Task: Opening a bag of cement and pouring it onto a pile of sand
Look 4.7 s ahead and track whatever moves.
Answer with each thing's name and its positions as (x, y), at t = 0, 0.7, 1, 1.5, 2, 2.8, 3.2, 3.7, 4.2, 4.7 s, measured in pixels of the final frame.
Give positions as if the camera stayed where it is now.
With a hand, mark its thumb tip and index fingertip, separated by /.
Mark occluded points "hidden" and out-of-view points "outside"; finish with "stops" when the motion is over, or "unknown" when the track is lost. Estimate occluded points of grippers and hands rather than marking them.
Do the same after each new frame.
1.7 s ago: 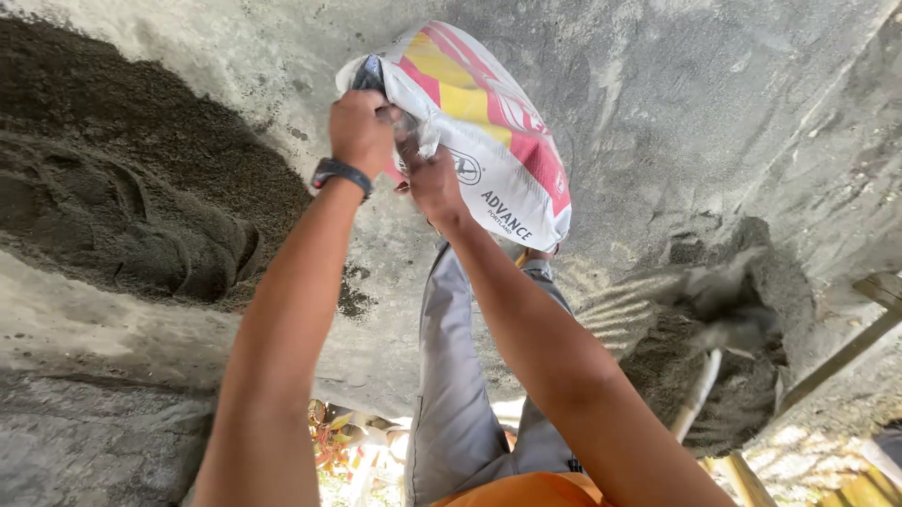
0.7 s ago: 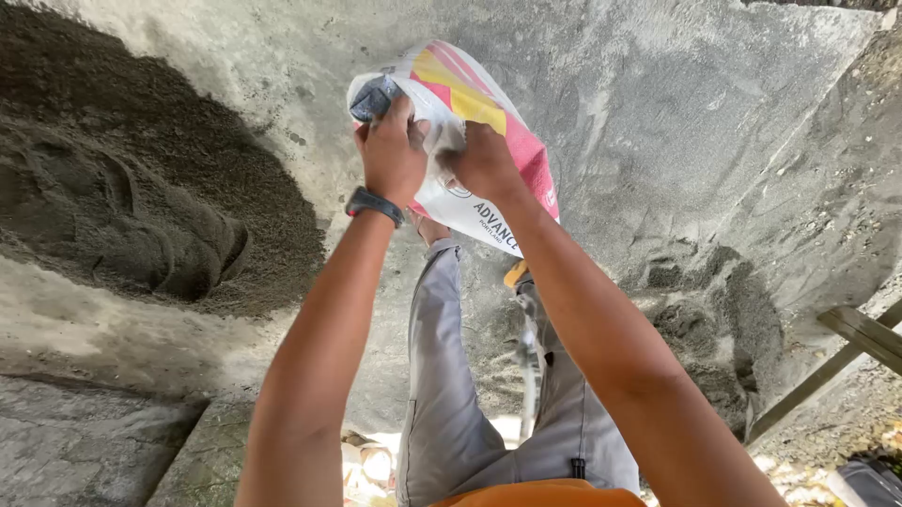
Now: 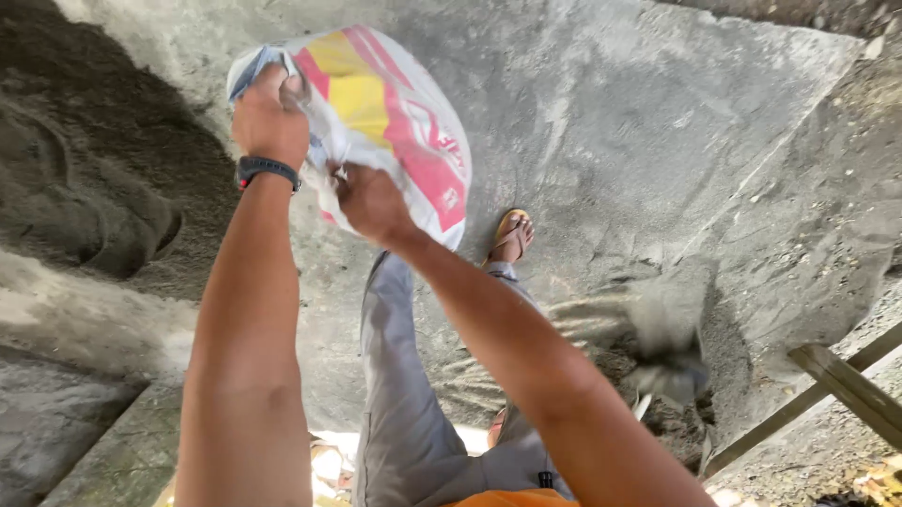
white, red and yellow cement bag: (369, 134) (403, 138) (343, 134) (364, 144) (401, 122) (371, 134) (382, 137) (384, 150) (366, 150) (371, 140)
left hand: (286, 88)/(296, 74) (342, 65)/(337, 56) (295, 61)/(295, 86) (348, 87)/(339, 79) (329, 45)/(325, 32) (358, 125)/(353, 142) (349, 108)/(354, 112) (347, 143)/(341, 120) (327, 105)/(333, 105) (305, 131)/(306, 122)
right hand: (336, 169)/(338, 174) (416, 219)/(415, 220) (342, 162)/(396, 176) (362, 155)/(375, 183) (391, 215)/(390, 224) (374, 159)/(374, 171) (365, 177)/(357, 190) (386, 198)/(390, 186) (436, 221)/(440, 183) (364, 161)/(356, 146)

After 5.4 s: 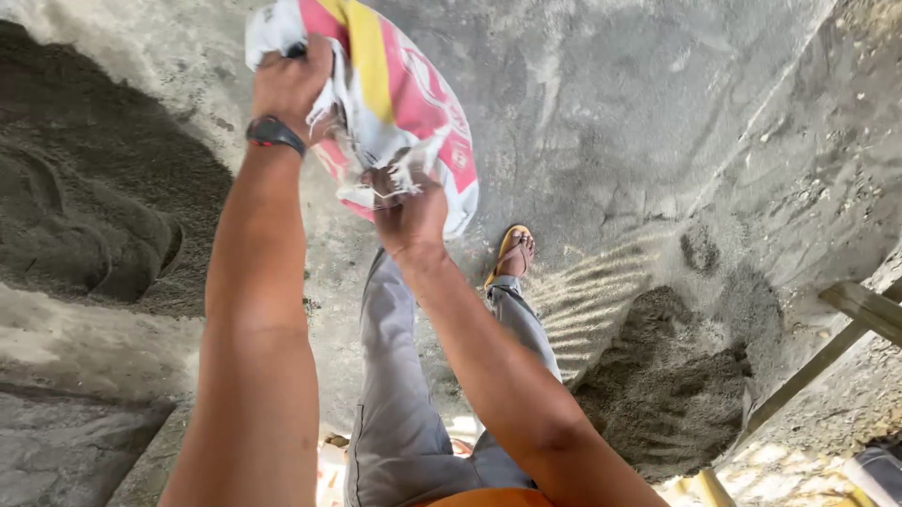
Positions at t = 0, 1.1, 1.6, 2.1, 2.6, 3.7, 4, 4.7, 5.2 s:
white, red and yellow cement bag: (374, 113) (388, 146) (388, 146) (370, 125) (375, 104) (383, 128) (372, 124) (367, 128) (365, 116)
torn white scrap of bag: hidden (708, 309) (745, 209) outside outside outside stops
left hand: (320, 84)/(316, 44) (323, 367)/(303, 353) (395, 443)/(387, 438) (379, 177)/(350, 168) (368, 172)/(318, 166) (404, 157)/(403, 153) (387, 107)/(387, 105) (391, 199)/(386, 169) (372, 227)/(372, 211)
right hand: (414, 158)/(407, 158) (713, 325)/(717, 326) (766, 217)/(788, 204) outside outside (409, 143)/(413, 119) (428, 132)/(426, 116) (409, 167)/(384, 149) (400, 92)/(406, 95)

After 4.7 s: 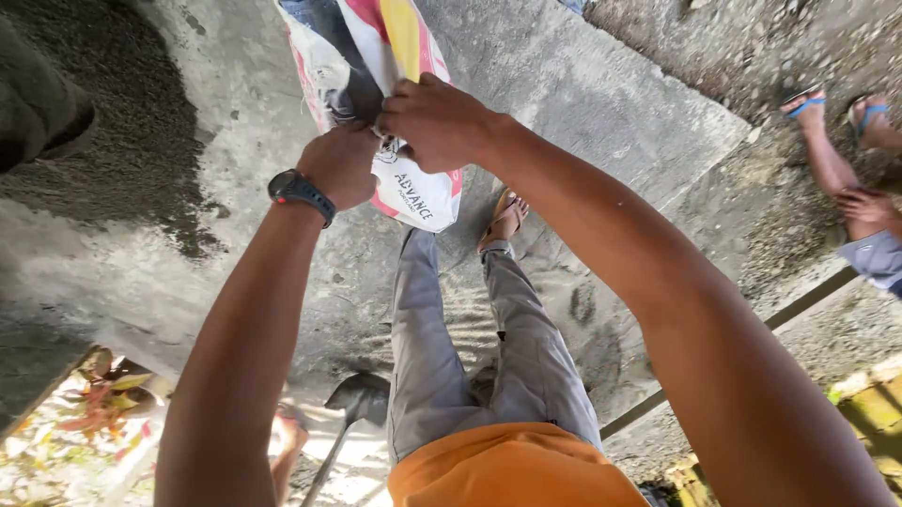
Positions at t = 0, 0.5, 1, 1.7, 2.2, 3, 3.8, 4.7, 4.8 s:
white, red and yellow cement bag: (378, 106) (378, 93) (382, 100) (378, 121) (386, 99) (395, 114) (394, 115) (393, 100) (389, 97)
left hand: (372, 177)/(376, 148) (348, 197)/(355, 183) (389, 201)/(389, 195) (368, 215)/(371, 203) (373, 235)/(380, 219) (356, 282)/(337, 259) (399, 207)/(407, 213) (380, 214)/(394, 207) (371, 217)/(384, 205)
right hand: (404, 157)/(386, 132) (413, 85)/(419, 91) (442, 173)/(404, 135) (431, 151)/(422, 143) (454, 154)/(453, 137) (489, 192)/(492, 206) (415, 219)/(417, 207) (405, 183)/(409, 188) (382, 190)/(388, 185)

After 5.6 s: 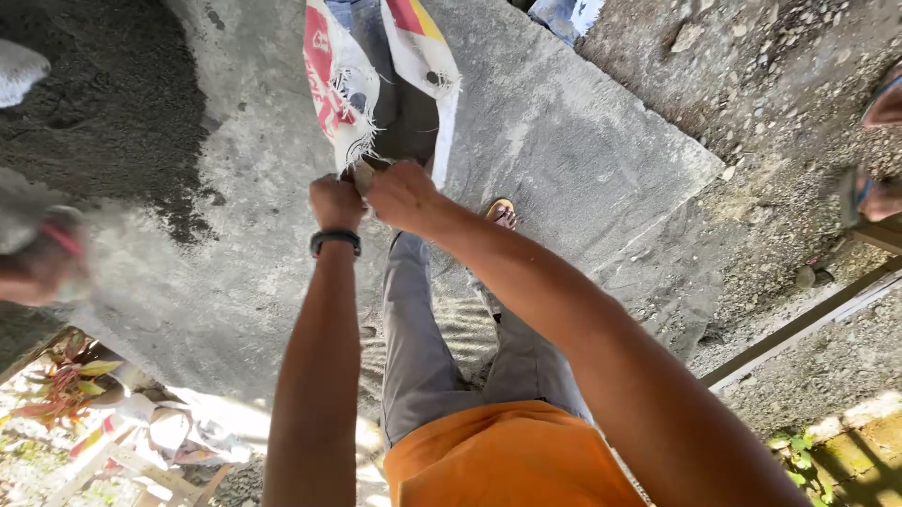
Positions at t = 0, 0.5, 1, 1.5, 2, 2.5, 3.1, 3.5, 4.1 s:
white, red and yellow cement bag: (383, 87) (378, 98) (384, 104) (394, 117) (390, 90) (383, 85) (377, 92) (374, 80) (407, 80)
left hand: (345, 177)/(351, 187) (351, 191)/(352, 208) (334, 195)/(347, 194) (321, 138)/(314, 153) (324, 164)/(319, 176) (284, 123)/(281, 130) (259, 289)/(265, 280) (376, 123)/(344, 116) (351, 69)/(353, 77)
right hand: (374, 200)/(385, 202) (394, 186)/(388, 181) (424, 185)/(416, 173) (446, 174)/(449, 172) (442, 165)/(445, 169) (368, 101)/(372, 83) (392, 0)/outside (401, 27)/outside (379, 63)/(387, 54)

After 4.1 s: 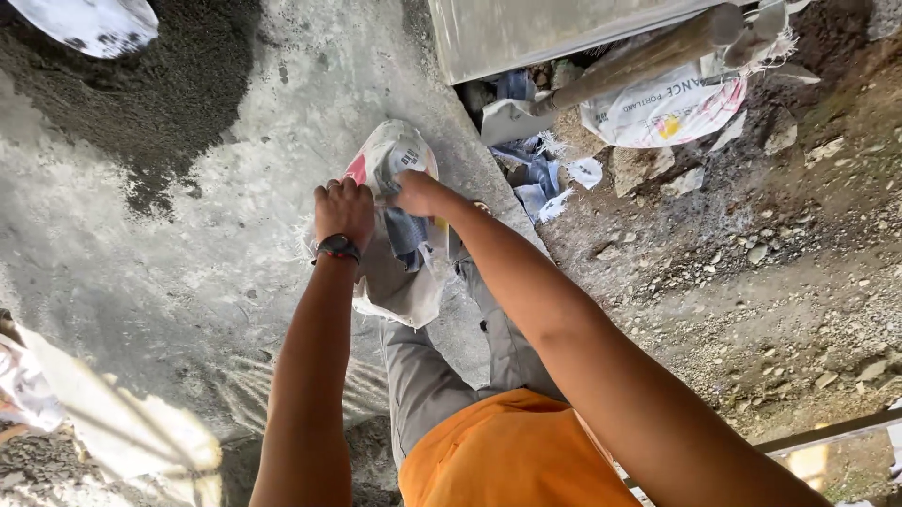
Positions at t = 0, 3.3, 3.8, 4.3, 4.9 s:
white, red and yellow cement bag: (399, 225) (375, 238) stops
right hand: (385, 207)/(395, 196) outside (872, 365)/outside (727, 403)/(779, 382) (527, 358)/(553, 322)

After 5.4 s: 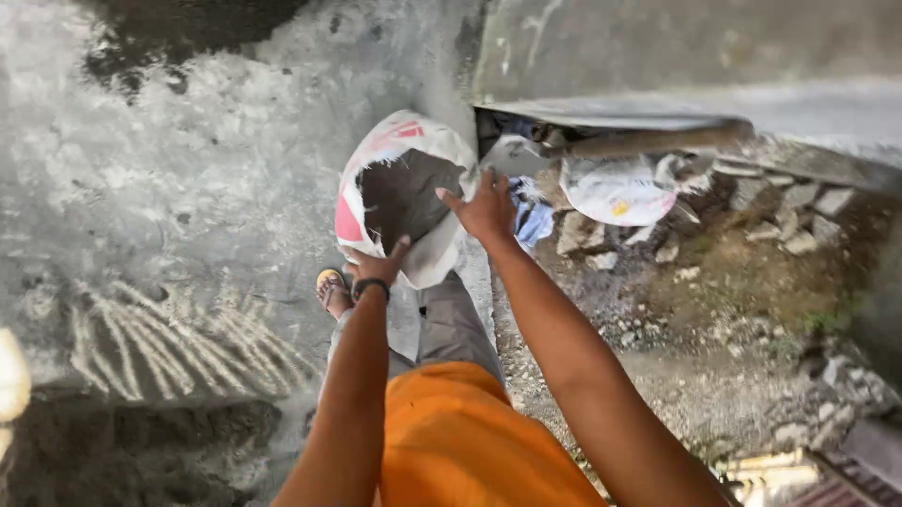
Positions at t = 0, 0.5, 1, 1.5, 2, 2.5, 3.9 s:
white, red and yellow cement bag: (406, 197) (411, 184) (402, 180) (406, 184) (348, 155) (347, 146) outside
left hand: (408, 239)/(343, 245) (363, 275)/(339, 267) (342, 247)/(346, 245) (370, 269)/(367, 264) (278, 205)/(289, 209) (277, 151)/(267, 159) outside/(145, 34)
right hand: (440, 194)/(489, 170) (496, 193)/(503, 161) (484, 154)/(477, 157) (498, 168)/(496, 172) (425, 99)/(434, 104) (403, 81)/(410, 92) outside

